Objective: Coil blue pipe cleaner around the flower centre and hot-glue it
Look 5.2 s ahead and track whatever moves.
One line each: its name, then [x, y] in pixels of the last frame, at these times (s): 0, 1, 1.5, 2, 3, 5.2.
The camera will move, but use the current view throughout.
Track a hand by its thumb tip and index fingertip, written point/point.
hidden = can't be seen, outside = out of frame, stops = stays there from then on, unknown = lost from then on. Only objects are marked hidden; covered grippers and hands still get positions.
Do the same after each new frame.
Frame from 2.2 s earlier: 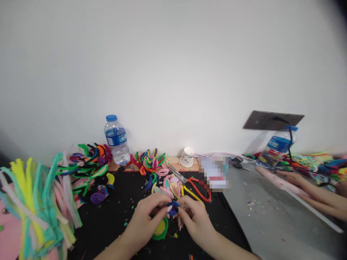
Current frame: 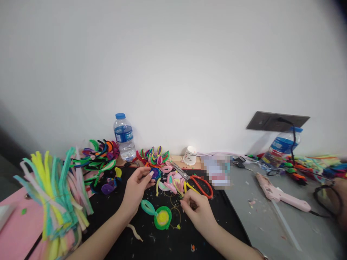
right hand: [182, 200]/[187, 208] [180, 203]/[185, 211] [141, 216]/[134, 221] [35, 205]/[49, 190] [66, 199]/[68, 191] [133, 156]/[129, 160]

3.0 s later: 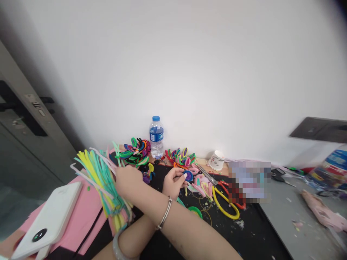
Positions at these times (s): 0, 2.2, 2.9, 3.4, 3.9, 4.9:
purple and blue coiled flower centre: [188, 176] hidden [192, 179] [198, 195] [196, 194] [191, 182]
long blue pipe cleaner: hidden [144, 166] [259, 230] [186, 221] [185, 225] [177, 218]
left hand: [188, 174]/[184, 173] [185, 172]/[184, 170] [191, 178]/[188, 175] [198, 192]/[198, 186] [196, 190]/[197, 185] [191, 183]/[190, 178]
right hand: [118, 185]/[117, 179] [174, 156]/[170, 159] [232, 159]/[237, 165] [203, 177]/[207, 181] [200, 186]/[206, 191] [200, 191]/[201, 193]

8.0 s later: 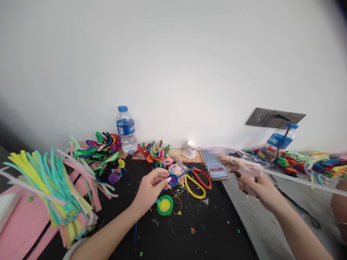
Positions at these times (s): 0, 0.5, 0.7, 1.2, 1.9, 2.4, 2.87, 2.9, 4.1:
pink hot glue gun: [248, 169] [203, 177] stops
left hand: [170, 178]/[169, 176] [169, 179]/[170, 178] [170, 181]/[171, 180] [171, 182]/[172, 182] [171, 182]/[173, 182] [171, 182]/[172, 181] [171, 182]/[172, 181] [171, 182]/[172, 181] [169, 181]/[170, 180]
right hand: [238, 175]/[234, 171] [198, 184]/[197, 184] [198, 185]/[197, 185] [199, 184]/[198, 187] [198, 185]/[197, 187] [198, 186]/[196, 183] [199, 185]/[197, 185] [199, 185]/[197, 185] [199, 184]/[199, 189]

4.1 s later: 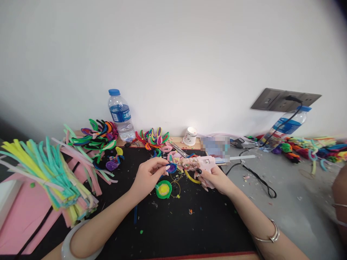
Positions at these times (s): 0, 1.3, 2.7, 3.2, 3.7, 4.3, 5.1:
left hand: [167, 168]/[168, 166] [166, 166]/[166, 164] [166, 164]/[163, 161] [167, 165]/[165, 162] [166, 166]/[165, 163] [168, 167]/[168, 166] [168, 169]/[171, 170]

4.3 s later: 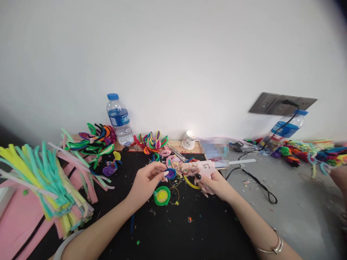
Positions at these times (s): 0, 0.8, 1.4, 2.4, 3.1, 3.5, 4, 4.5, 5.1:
purple and blue coiled flower centre: [170, 174] [172, 175] [172, 175] [171, 175] [170, 173] [170, 172] [169, 171] [168, 170] [166, 168]
left hand: [166, 172]/[166, 171] [166, 174]/[169, 175] [166, 174]/[168, 175] [166, 175]/[168, 176] [164, 174]/[166, 173] [164, 173]/[165, 172] [165, 171]/[163, 170] [164, 168]/[161, 167] [163, 166]/[159, 165]
right hand: [197, 175]/[198, 178] [196, 177]/[192, 175] [197, 176]/[194, 174] [197, 177]/[197, 178] [196, 176]/[196, 173] [197, 175]/[196, 174] [196, 175]/[194, 170] [196, 176]/[196, 176] [198, 182]/[194, 178]

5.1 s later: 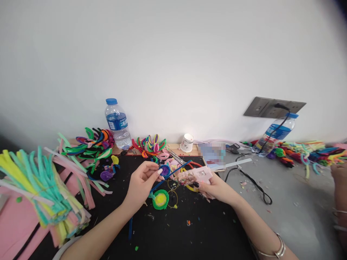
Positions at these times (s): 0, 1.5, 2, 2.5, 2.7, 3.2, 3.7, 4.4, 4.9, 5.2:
purple and blue coiled flower centre: [164, 171] [153, 160] [152, 160] [159, 166] [165, 174] [169, 179] stops
long blue pipe cleaner: [156, 187] [143, 198] [144, 192] [210, 203] [205, 206] [199, 207] stops
pink hot glue gun: [200, 176] [244, 175] stops
left hand: [161, 170]/[158, 169] [150, 160]/[147, 160] [149, 160]/[146, 158] [157, 166]/[154, 164] [162, 171]/[160, 170] [166, 177]/[165, 175] [167, 177]/[166, 176] [167, 177]/[166, 175] stops
right hand: [196, 184]/[192, 180] [147, 202]/[144, 203] [146, 191]/[146, 195] [189, 160]/[184, 154] [184, 165]/[180, 169] [186, 174]/[177, 170] stops

